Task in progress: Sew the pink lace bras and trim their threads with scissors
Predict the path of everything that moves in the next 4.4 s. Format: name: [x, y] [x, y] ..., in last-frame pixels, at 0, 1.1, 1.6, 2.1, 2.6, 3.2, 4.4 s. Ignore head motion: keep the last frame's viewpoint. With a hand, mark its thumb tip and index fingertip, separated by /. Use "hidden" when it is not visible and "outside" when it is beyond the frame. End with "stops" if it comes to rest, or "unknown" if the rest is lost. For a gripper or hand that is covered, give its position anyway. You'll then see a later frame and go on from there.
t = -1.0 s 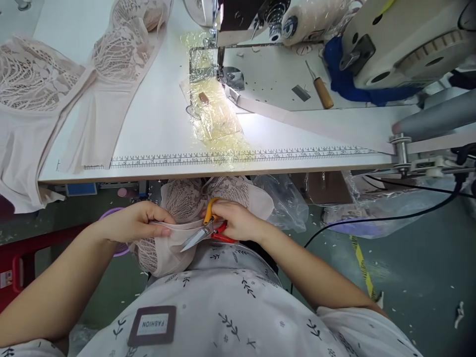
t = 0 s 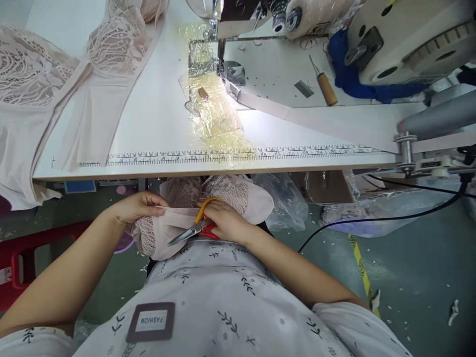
red and orange scissors: [198, 227] [267, 215] [266, 199] [269, 201] [266, 206] [268, 218] [260, 226]
pink lace bra: [165, 231] [237, 227] [235, 221] [230, 220] [227, 219] [233, 219] [228, 218]
left hand: [166, 213]/[168, 213] [234, 218]/[227, 223] [230, 221]/[226, 228] [222, 214]/[216, 220] [221, 213]/[215, 216] [237, 203]/[229, 214] [230, 202]/[225, 212]
right hand: [209, 225]/[201, 222] [249, 221]/[264, 213] [251, 218]/[258, 209] [253, 212]/[265, 204] [248, 213]/[257, 205] [245, 230]/[264, 217] [241, 229]/[266, 232]

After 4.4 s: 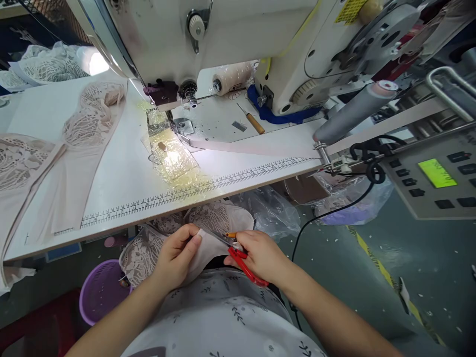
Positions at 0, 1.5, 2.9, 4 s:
red and orange scissors: [237, 251] [296, 239] [192, 247] [223, 264]
pink lace bra: [204, 252] [208, 261] [175, 270] [168, 284]
left hand: [199, 236]/[199, 247] [165, 276]/[166, 278] [178, 254]/[174, 263] [135, 280]/[138, 267]
right hand: [220, 259]/[245, 255] [268, 240]/[276, 240] [186, 258]/[195, 251] [208, 271]/[215, 269]

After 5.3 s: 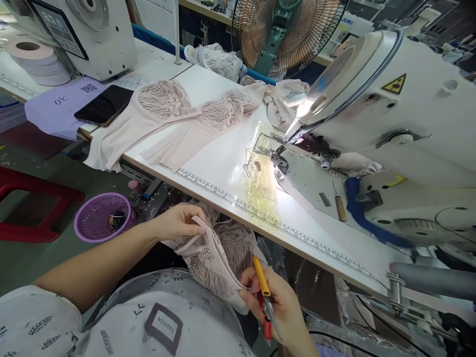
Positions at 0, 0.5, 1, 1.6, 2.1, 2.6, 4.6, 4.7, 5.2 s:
red and orange scissors: [266, 300] [266, 290] [298, 255] [244, 219] [238, 224] [240, 227] [286, 266] [287, 259] [298, 208]
pink lace bra: [210, 262] [217, 259] [234, 228] [242, 173] [232, 178] [234, 178] [226, 249] [224, 244] [233, 206]
left hand: [207, 233]/[202, 230] [206, 232]/[209, 223] [220, 188]/[227, 195] [201, 185]/[208, 188] [192, 207]/[191, 199] [204, 205]/[212, 205] [204, 209]/[194, 216] [209, 205]/[200, 211] [250, 163]/[241, 165]
right hand: [243, 289]/[249, 292] [248, 276]/[252, 279] [279, 239]/[287, 248] [264, 205]/[252, 212] [256, 210]/[246, 218] [261, 212]/[247, 214] [260, 262]/[268, 260] [261, 259]/[268, 259] [273, 207]/[278, 211]

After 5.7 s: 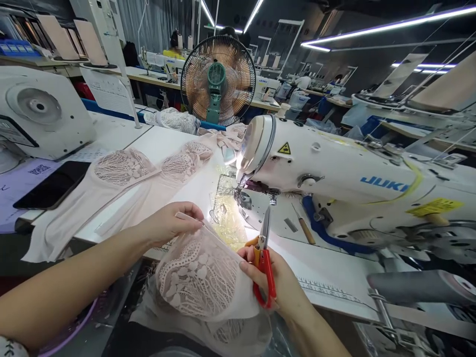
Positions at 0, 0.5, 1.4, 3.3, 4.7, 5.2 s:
red and orange scissors: [263, 254] [267, 267] [276, 287] [231, 220] [284, 210] [274, 204]
pink lace bra: [202, 275] [201, 287] [201, 310] [196, 227] [179, 230] [173, 228]
left hand: [204, 225]/[200, 222] [197, 239]/[195, 233] [196, 257]/[197, 248] [177, 209]/[182, 190] [197, 266]/[211, 250] [199, 258]/[209, 243]
right hand: [239, 262]/[247, 266] [242, 273]/[253, 276] [248, 296]/[254, 293] [235, 234]/[237, 233] [304, 227]/[307, 222] [276, 209]/[278, 208]

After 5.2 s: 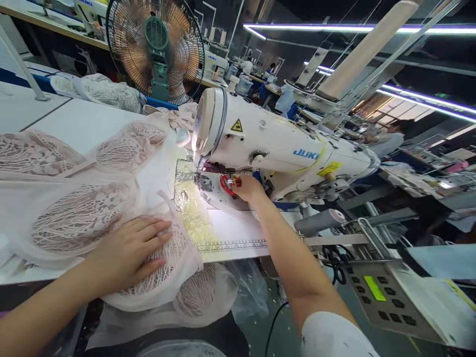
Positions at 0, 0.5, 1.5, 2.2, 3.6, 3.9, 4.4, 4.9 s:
pink lace bra: [123, 233] [117, 235] [101, 250] [95, 254] [93, 250] stops
small gray metal blade: hidden hidden [239, 197] [150, 218] [148, 217] [141, 211] [148, 218] [153, 227]
left hand: [162, 256]/[172, 237] [161, 252]/[169, 235] [152, 274]/[157, 236] [145, 260]/[157, 228] [142, 269]/[158, 239] [142, 270]/[156, 241] [142, 269]/[159, 239] [141, 269]/[159, 236]
right hand: [232, 188]/[234, 187] [232, 191]/[236, 188] [235, 188]/[238, 186] [165, 224]/[160, 222] [162, 222]/[159, 221] [155, 217]/[154, 220] [164, 225]/[163, 229] [169, 233]/[169, 238]

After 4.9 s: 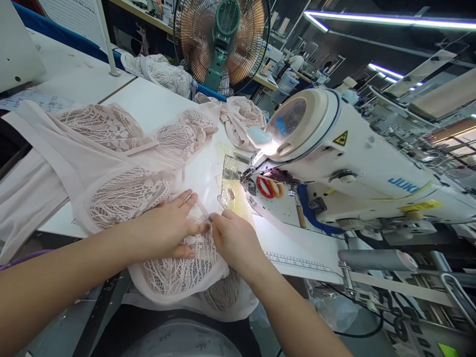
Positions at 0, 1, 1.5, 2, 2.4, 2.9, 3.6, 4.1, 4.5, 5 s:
pink lace bra: [150, 224] [158, 213] [157, 211] [156, 209] [156, 207] [151, 210] [152, 210] [153, 209] [150, 210] [145, 215]
small gray metal blade: [210, 218] [229, 229] [207, 197] [216, 208] [223, 213] [218, 209] [215, 211] [226, 218] [226, 216] [279, 227]
left hand: [190, 253]/[206, 226] [203, 237]/[206, 212] [204, 244]/[212, 217] [205, 245]/[213, 215] [203, 242]/[216, 215] [205, 247]/[210, 212] [204, 254]/[212, 219] [204, 253]/[215, 219] [202, 250]/[204, 220] [206, 249]/[213, 226]
right hand: [217, 226]/[214, 230] [235, 232]/[232, 239] [215, 203]/[211, 208] [225, 217]/[221, 222] [233, 220]/[227, 226] [226, 215]/[221, 220] [225, 217]/[222, 225] [235, 225]/[231, 233] [228, 216]/[234, 228] [281, 226]/[284, 240]

